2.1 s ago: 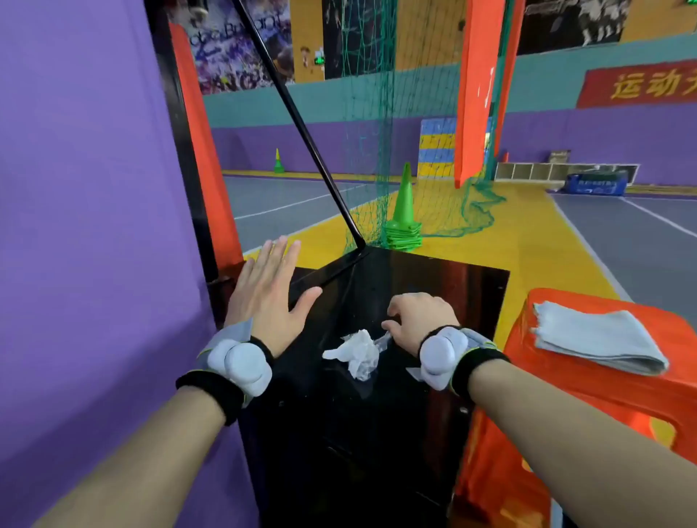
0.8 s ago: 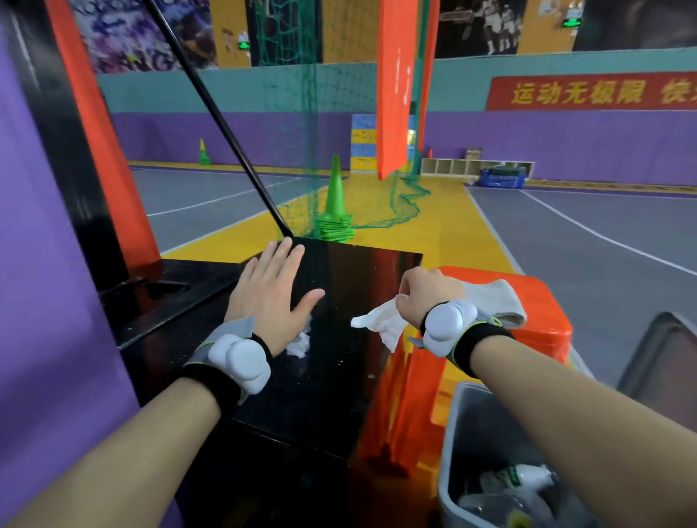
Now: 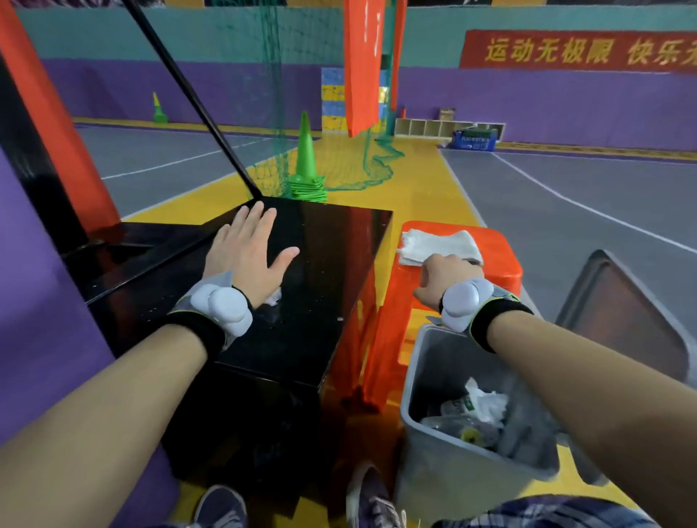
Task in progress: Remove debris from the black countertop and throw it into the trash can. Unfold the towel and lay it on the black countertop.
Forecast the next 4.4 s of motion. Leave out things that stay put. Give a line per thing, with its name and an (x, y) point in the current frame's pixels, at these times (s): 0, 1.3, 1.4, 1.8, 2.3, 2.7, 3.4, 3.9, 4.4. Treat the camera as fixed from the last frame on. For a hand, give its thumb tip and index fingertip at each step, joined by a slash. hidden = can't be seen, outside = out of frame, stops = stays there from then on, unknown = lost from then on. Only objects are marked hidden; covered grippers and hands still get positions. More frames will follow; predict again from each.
clear plastic wrapper: (273, 296) (335, 267) (358, 267) (449, 326) (438, 387) (438, 387) (438, 387) (438, 387) hidden
white towel: (440, 247) (440, 247) (440, 247) (440, 247) (440, 247) (440, 247) (442, 247) (380, 218) (299, 270)
left hand: (285, 246)/(262, 208) (262, 243)/(240, 204) (285, 241)/(263, 202) (356, 240)/(335, 200) (363, 214)/(341, 178) (336, 214)/(319, 180) (304, 228)/(286, 201) (273, 225)/(254, 206) (235, 255)/(218, 241)
right hand: (416, 288)/(420, 285) (360, 280)/(358, 277) (389, 280)/(386, 278) (483, 332)/(483, 328) (477, 288)/(485, 287) (427, 261)/(432, 252) (417, 258)/(417, 255) (382, 215)/(389, 218) (268, 283)/(268, 280)

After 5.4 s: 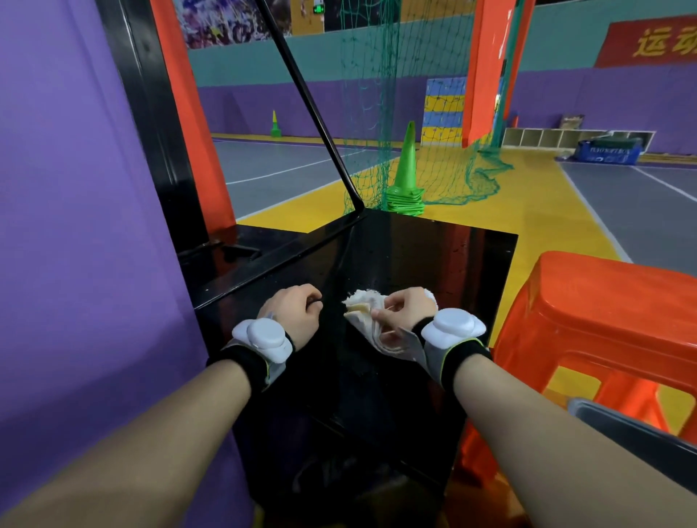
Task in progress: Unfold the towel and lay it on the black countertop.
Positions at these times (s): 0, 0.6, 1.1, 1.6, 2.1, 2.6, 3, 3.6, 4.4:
white towel: (378, 316) (392, 322) (386, 323) (405, 326) (424, 329) (413, 326) (388, 332) (385, 338) (380, 334)
left hand: (317, 299)/(320, 294) (365, 294)/(367, 297) (364, 309)/(365, 310) (337, 325)/(336, 324) (401, 326)/(393, 302) (394, 342)/(373, 317) (353, 347)/(328, 329) (356, 318)/(339, 304) (357, 343)/(334, 314)
right hand: (371, 309)/(388, 318) (417, 299)/(425, 304) (401, 301)/(402, 306) (508, 307)/(516, 311) (519, 320)/(528, 304) (420, 320)/(418, 308) (393, 339)/(407, 331) (366, 300)/(372, 283) (393, 325)/(409, 299)

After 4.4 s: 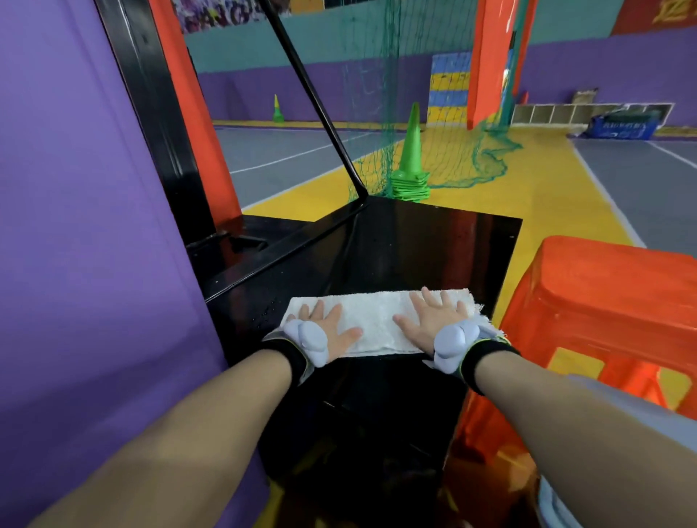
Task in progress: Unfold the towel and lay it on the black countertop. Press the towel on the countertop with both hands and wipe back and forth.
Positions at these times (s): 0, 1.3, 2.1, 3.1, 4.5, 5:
white towel: (383, 322) (382, 322) (381, 320) (391, 317) (386, 274) (386, 261)
left hand: (361, 332)/(339, 304) (366, 327)/(345, 299) (365, 322)/(344, 296) (371, 315)/(346, 292) (382, 274)/(360, 258) (382, 262)/(364, 248)
right hand: (395, 314)/(411, 289) (389, 321)/(406, 296) (386, 314)/(401, 293) (395, 318)/(419, 296) (390, 273)/(406, 258) (391, 266)/(402, 253)

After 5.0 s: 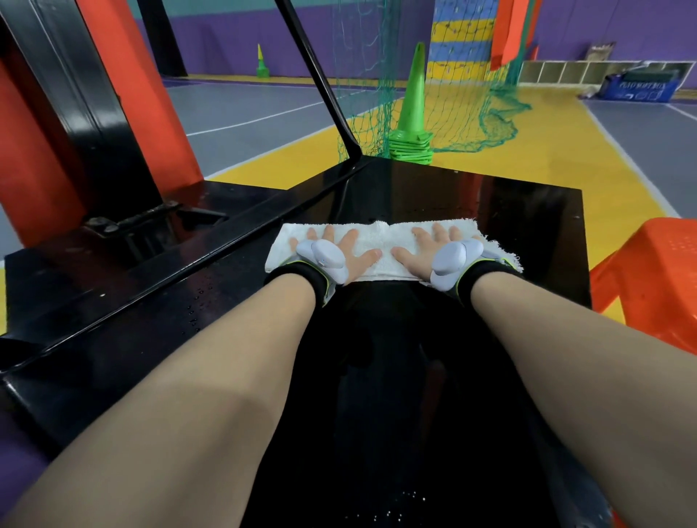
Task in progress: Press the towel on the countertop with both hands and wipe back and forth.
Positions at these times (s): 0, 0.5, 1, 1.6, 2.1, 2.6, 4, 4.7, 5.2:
white towel: (389, 250) (390, 257) (391, 282) (390, 328) (391, 395) (386, 487) (301, 324) (303, 274) (282, 307)
left hand: (383, 255)/(355, 229) (383, 263)/(351, 238) (377, 292)/(348, 259) (376, 346)/(341, 297) (372, 430)/(329, 356) outside/(315, 429) (285, 325)/(259, 284) (293, 275)/(268, 250) (264, 319)/(229, 284)
right hand: (396, 259)/(412, 237) (398, 265)/(416, 242) (403, 292)/(421, 261) (405, 340)/(425, 298) (409, 406)/(436, 345) (409, 504)/(441, 409) (305, 325)/(340, 287) (305, 284)/(332, 257) (286, 315)/(308, 277)

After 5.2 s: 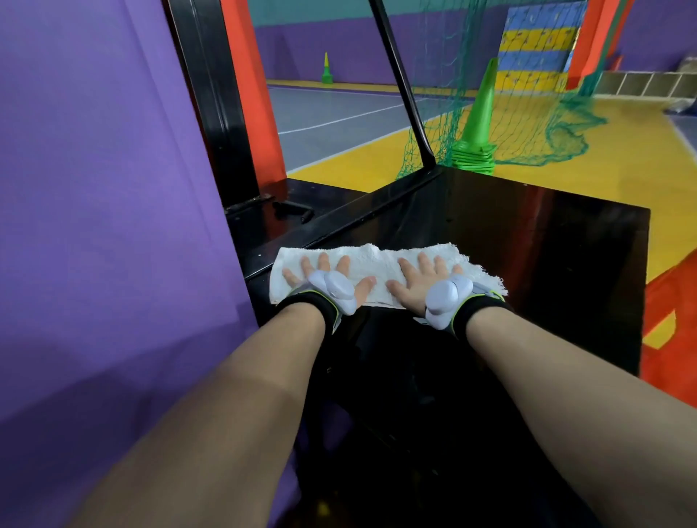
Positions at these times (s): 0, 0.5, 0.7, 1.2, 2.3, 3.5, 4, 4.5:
white towel: (383, 278) (387, 311) (397, 329) (445, 378) (466, 307) (414, 338) (389, 306) (375, 266)
left hand: (373, 284)/(341, 258) (374, 322)/(342, 290) (384, 342)/(350, 303) (429, 389)/(393, 336) (464, 301)/(439, 273) (405, 337)/(369, 303) (377, 302)/(341, 276) (363, 268)/(333, 251)
right hand: (390, 282)/(403, 258) (394, 319)/(406, 288) (406, 337)/(418, 302) (452, 394)/(479, 353) (476, 300)/(497, 275) (415, 333)/(423, 297) (389, 291)/(400, 267) (376, 276)/(376, 247)

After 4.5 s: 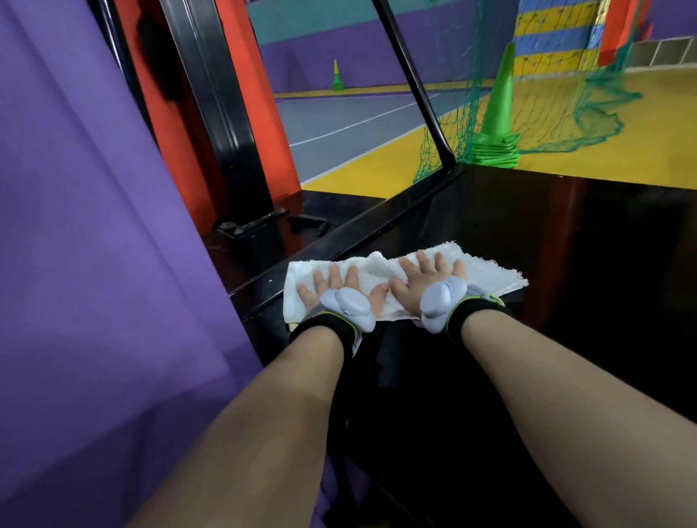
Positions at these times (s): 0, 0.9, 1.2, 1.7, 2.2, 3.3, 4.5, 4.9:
white towel: (396, 286) (428, 361) (433, 326) (438, 275) (447, 289) (556, 356) (562, 284) (565, 284)
left hand: (383, 291)/(349, 272) (410, 365)/(371, 325) (418, 313)/(388, 285) (424, 273)/(411, 253) (437, 286)/(411, 263) (570, 373)/(508, 315) (571, 275)/(530, 247) (570, 281)/(533, 250)
right hand: (399, 297)/(396, 265) (426, 374)/(438, 320) (427, 305)/(447, 279) (435, 258)/(446, 230) (445, 304)/(456, 261) (639, 384)/(646, 343) (586, 279)/(623, 258) (591, 282)/(632, 262)

